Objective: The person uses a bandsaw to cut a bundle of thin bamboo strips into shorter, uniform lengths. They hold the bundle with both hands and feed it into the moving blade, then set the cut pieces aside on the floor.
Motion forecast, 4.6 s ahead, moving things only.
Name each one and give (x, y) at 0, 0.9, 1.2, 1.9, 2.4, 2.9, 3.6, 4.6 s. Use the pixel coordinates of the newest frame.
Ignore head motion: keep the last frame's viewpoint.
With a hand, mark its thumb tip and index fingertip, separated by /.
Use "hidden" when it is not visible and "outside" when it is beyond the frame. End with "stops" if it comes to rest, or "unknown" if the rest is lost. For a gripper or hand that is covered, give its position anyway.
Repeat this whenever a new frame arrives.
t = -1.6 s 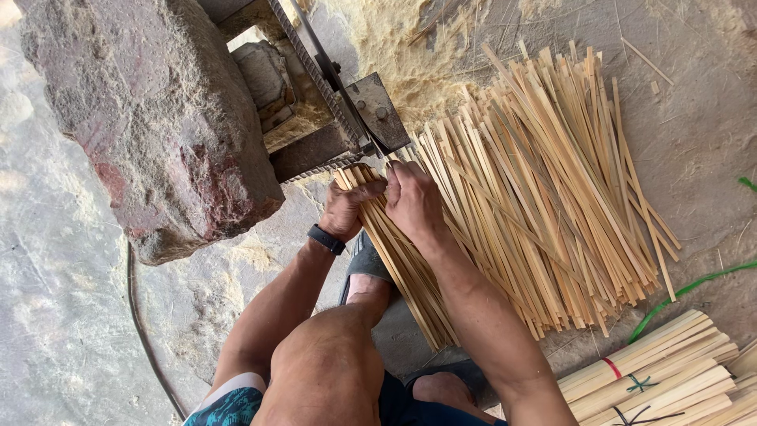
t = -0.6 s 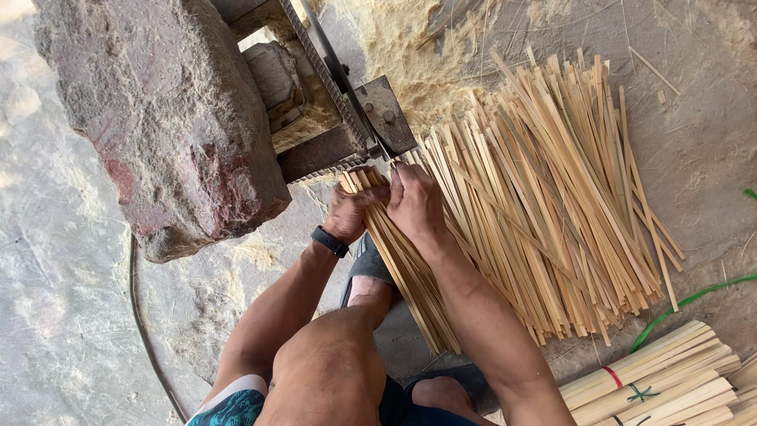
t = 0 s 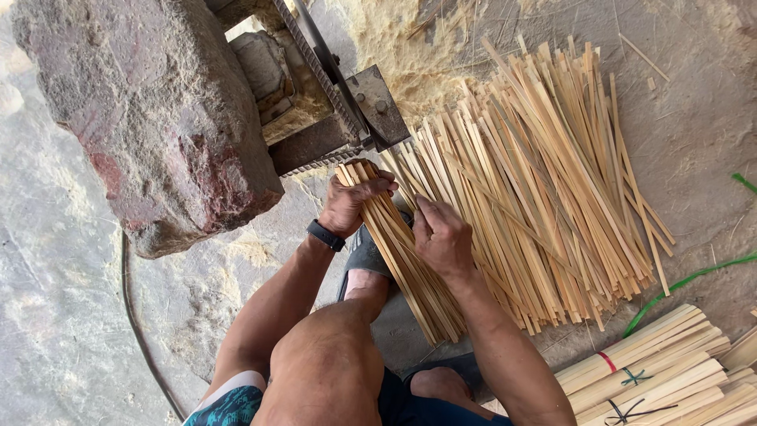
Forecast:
single thin bamboo strip: (406, 192) (404, 184) (403, 199) (407, 184) (399, 163) (381, 154) (424, 191) (380, 153)
right hand: (420, 211)/(419, 195) (418, 193)/(419, 185) (412, 212)/(411, 206) (421, 199)/(426, 188) (413, 192)/(413, 177) (396, 171)/(394, 175) (428, 211)/(422, 202) (392, 167)/(391, 172)

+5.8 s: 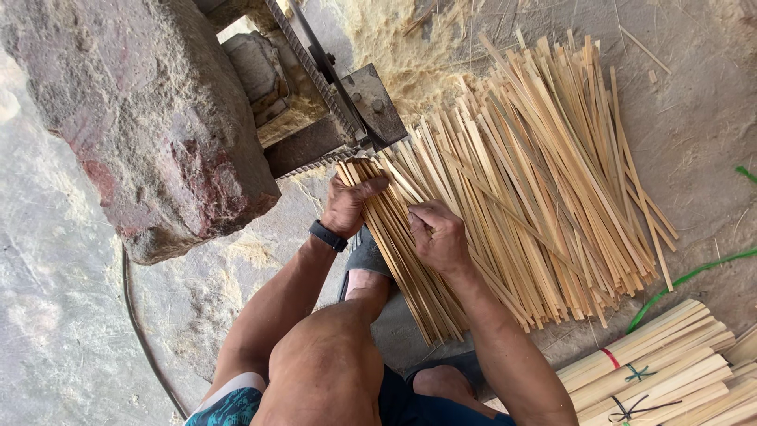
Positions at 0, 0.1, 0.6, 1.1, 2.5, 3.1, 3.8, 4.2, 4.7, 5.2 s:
single thin bamboo strip: (405, 196) (403, 192) (375, 145) (401, 194) (412, 193) (397, 199) hidden hidden hidden hidden
single thin bamboo strip: hidden hidden hidden hidden hidden hidden hidden (398, 206) (397, 177) (409, 189)
left hand: (382, 183)/(380, 173) (380, 184)/(378, 173) (375, 184)/(372, 168) (382, 182)/(381, 172) (378, 184)/(376, 171) (384, 189)/(386, 175) (373, 195)/(373, 174) (376, 198)/(377, 177) (371, 185)/(371, 173) (377, 181)/(377, 172)
right hand: (412, 213)/(409, 206) (414, 207)/(411, 201) (384, 157)/(385, 164) (410, 207)/(408, 201) (422, 208)/(424, 193) (405, 218)/(404, 216) (428, 155)/(431, 150) (412, 216)/(410, 211) (408, 188)/(407, 178) (417, 204)/(423, 193)

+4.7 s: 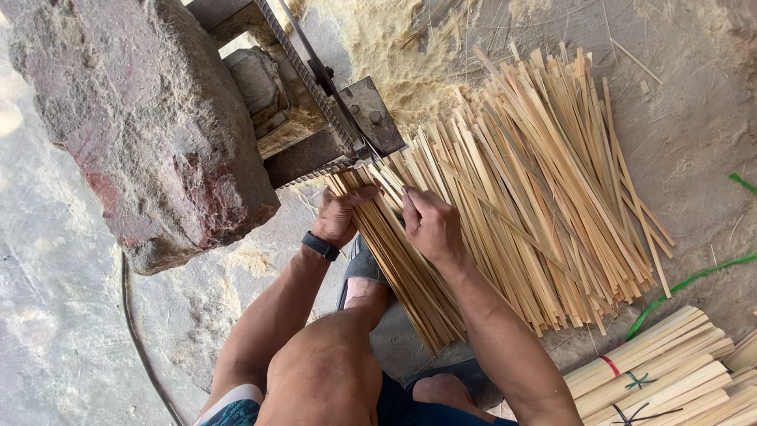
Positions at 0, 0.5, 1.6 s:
single thin bamboo strip: (395, 186) (407, 198) (399, 208)
right hand: (406, 197)/(405, 186) (415, 212)/(421, 201) (411, 213)/(408, 210)

